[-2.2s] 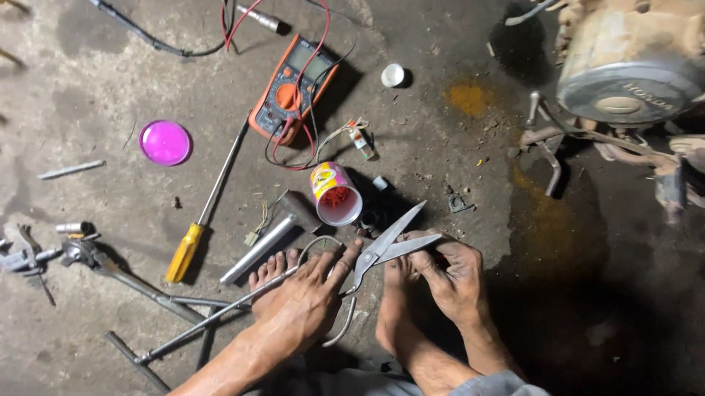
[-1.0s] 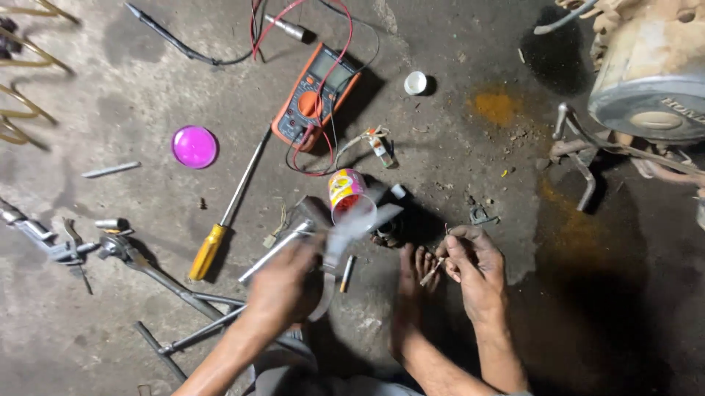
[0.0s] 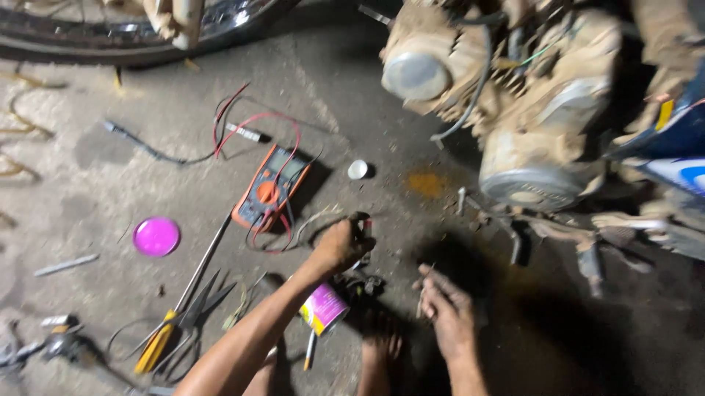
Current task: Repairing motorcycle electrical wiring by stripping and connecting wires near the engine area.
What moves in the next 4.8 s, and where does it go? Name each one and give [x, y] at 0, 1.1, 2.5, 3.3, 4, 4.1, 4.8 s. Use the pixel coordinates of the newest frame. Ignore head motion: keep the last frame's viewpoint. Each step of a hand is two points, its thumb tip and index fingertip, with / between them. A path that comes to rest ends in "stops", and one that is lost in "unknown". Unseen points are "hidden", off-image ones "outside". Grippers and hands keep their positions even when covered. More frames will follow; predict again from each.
pink and yellow can of red sleeves: [323, 308] [76, 324] [117, 298] stops
lighter with orange top: [365, 229] hidden [341, 306] [344, 307] stops
short wire with connector: [422, 297] hidden [386, 327] [380, 320] [381, 325] [380, 324] [375, 322]
red heat-shrink sleeve: hidden [411, 307] [410, 332] [411, 331] [416, 331] [415, 330] hidden
left hand: [369, 245]/[364, 221] [81, 322]/[39, 320] [349, 310]/[354, 335] [348, 308]/[353, 335] [345, 308]/[359, 318] [346, 310]/[361, 321] [346, 313]/[351, 321]
right hand: [426, 290]/[424, 270] [390, 310]/[389, 299] [386, 333]/[382, 326] [387, 329]/[384, 328] [388, 342]/[389, 324] [386, 343]/[386, 325] [380, 341]/[382, 319]

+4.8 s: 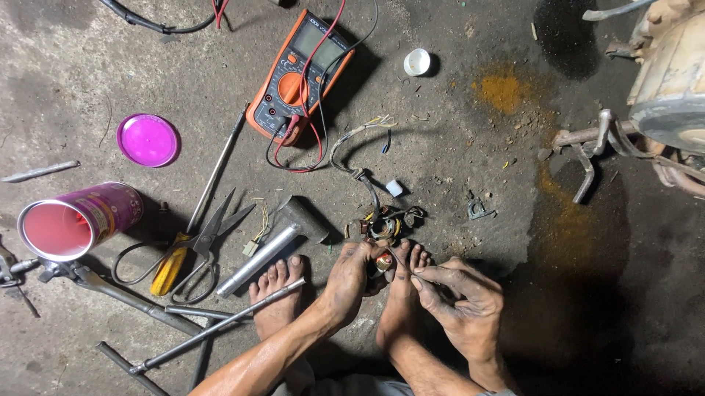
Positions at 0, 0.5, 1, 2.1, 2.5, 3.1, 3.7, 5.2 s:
lighter with orange top: [383, 262] [387, 260] [361, 281] [364, 261] [368, 251] [378, 258] [377, 256] outside
short wire with connector: [410, 272] [409, 273] [412, 274] [403, 262] [384, 284] [403, 308] [399, 300] outside
red heat-shrink sleeve: hidden hidden hidden hidden [424, 241] [429, 253] [431, 256] outside
left hand: [368, 246]/[373, 254] [370, 243]/[381, 250] [388, 299]/[393, 245] [394, 279]/[398, 250] [399, 267]/[401, 257] [415, 280]/[414, 276] [413, 278]/[412, 277] outside
right hand: [414, 292]/[420, 271] [413, 294]/[419, 275] [418, 292]/[422, 279] [431, 267]/[415, 263] [439, 253]/[430, 221] [443, 258]/[438, 240] [442, 262]/[442, 249] outside

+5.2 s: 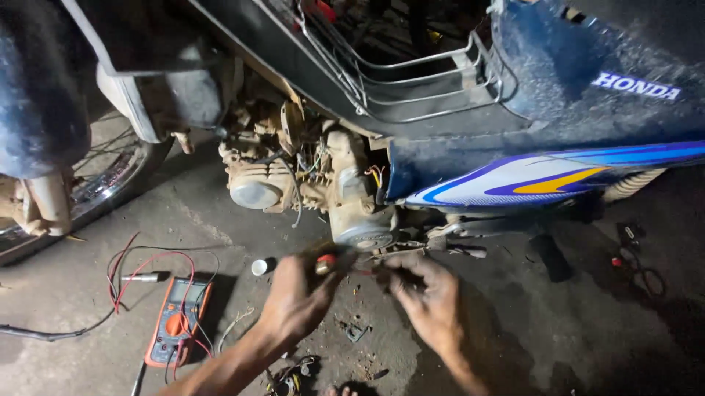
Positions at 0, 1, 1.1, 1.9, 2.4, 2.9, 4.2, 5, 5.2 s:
lighter with orange top: [324, 265] [391, 241] [390, 239] [385, 236] [384, 232] [379, 233] [383, 233] [385, 238] [387, 240]
short wire with connector: [358, 271] [413, 215] [412, 217] [406, 226] [403, 231] [401, 232] [408, 233] hidden hidden
black-sheathed motorcycle wire harness: [378, 181] [415, 206] [416, 209] [408, 222] [403, 222] [403, 220] [412, 224] [404, 228] [406, 228]
left hand: [354, 262]/[356, 252] [406, 227]/[403, 230] [411, 225]/[410, 225] [404, 235]/[406, 230] [401, 235]/[402, 227] [394, 239]/[396, 223] [398, 245]/[403, 226] [388, 253]/[400, 225] [397, 248]/[399, 237]
right hand: [383, 283]/[385, 265] [421, 205]/[419, 200] [414, 218]/[417, 209] [424, 235]/[417, 232] [421, 234]/[417, 232] [417, 232]/[413, 228] [425, 225]/[411, 208] [423, 238]/[418, 239] [423, 239]/[420, 239]

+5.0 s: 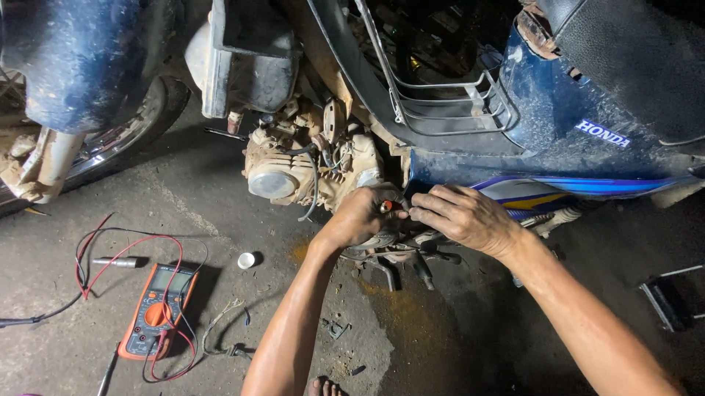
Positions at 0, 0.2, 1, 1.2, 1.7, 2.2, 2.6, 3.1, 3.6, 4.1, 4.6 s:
lighter with orange top: [386, 207] [387, 210] [391, 211] [392, 214] [391, 212] [395, 210] [390, 215] [392, 213] [379, 209] [346, 216] [330, 225]
short wire with connector: hidden hidden hidden hidden hidden hidden hidden hidden [396, 196] [369, 204] [351, 211]
black-sheathed motorcycle wire harness: [405, 198] [407, 198] [412, 199] [411, 199] [413, 196] [413, 196] [412, 194] [409, 197] [401, 187] [379, 199] [364, 205]
left hand: [389, 222]/[401, 195] [397, 218]/[399, 207] [396, 218]/[397, 205] [403, 215]/[402, 208] [403, 215]/[402, 207] [400, 215]/[400, 204] [404, 210]/[404, 207] [409, 207]/[407, 205] [395, 203]/[399, 199] [352, 212]/[359, 209] [342, 222]/[344, 216]
right hand: [423, 209]/[418, 210] [421, 211]/[417, 211] [429, 207]/[426, 203] [421, 211]/[420, 209] [435, 212]/[427, 203] [428, 220]/[428, 190] [424, 202]/[418, 215] [418, 207]/[416, 210] [417, 204]/[412, 193] [385, 205]/[385, 216] [367, 217]/[359, 206]

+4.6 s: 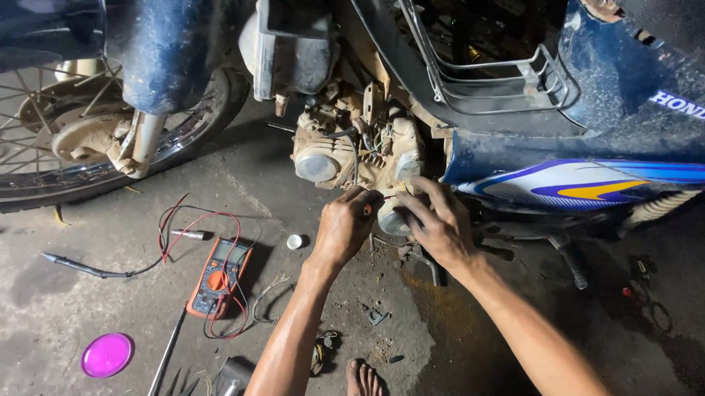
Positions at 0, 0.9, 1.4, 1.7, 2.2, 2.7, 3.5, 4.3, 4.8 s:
lighter with orange top: [367, 210] [355, 218] [356, 218] [353, 218] [352, 226] [377, 232] [412, 240] [416, 239] [420, 243]
short wire with connector: [388, 198] [379, 208] [379, 208] [378, 208] [379, 213] [405, 238] [433, 253] [438, 253] [439, 254]
red heat-shrink sleeve: hidden hidden hidden [386, 206] [388, 206] [408, 222] [429, 238] stops
black-sheathed motorcycle wire harness: [403, 194] [394, 196] [399, 194] [402, 198] [445, 203] stops
left hand: [378, 207]/[381, 202] [373, 214]/[377, 207] [379, 214]/[382, 206] [376, 213]/[379, 206] [379, 215]/[380, 212] [337, 269]/[333, 247] [411, 234]/[416, 248] [423, 246]/[411, 248] [427, 252]/[413, 251]
right hand: [406, 206]/[397, 194] [399, 205]/[392, 204] [396, 205]/[389, 204] [398, 208]/[394, 201] [378, 219]/[371, 218] [403, 240]/[397, 243] [438, 261]/[431, 259] [441, 260]/[436, 263] [442, 261]/[437, 265]

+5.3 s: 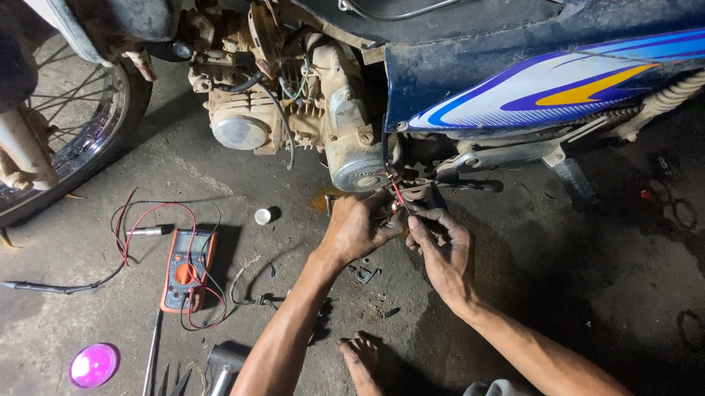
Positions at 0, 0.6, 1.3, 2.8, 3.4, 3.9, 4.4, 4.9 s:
large metal scissors: [169, 386] [169, 386] [169, 386] hidden outside outside outside outside
lighter with orange top: [391, 209] [390, 202] [387, 194] hidden hidden hidden [202, 389] hidden
left hand: [397, 221]/[387, 211] [394, 215]/[388, 204] [395, 206]/[385, 200] [189, 205]/[177, 205] outside [207, 385]/[195, 372] outside outside
right hand: [412, 221]/[409, 223] [411, 224]/[409, 226] [411, 224]/[407, 224] [350, 257]/[334, 251] [228, 375]/[226, 378] [226, 382]/[220, 383] outside [155, 356]/[133, 360]

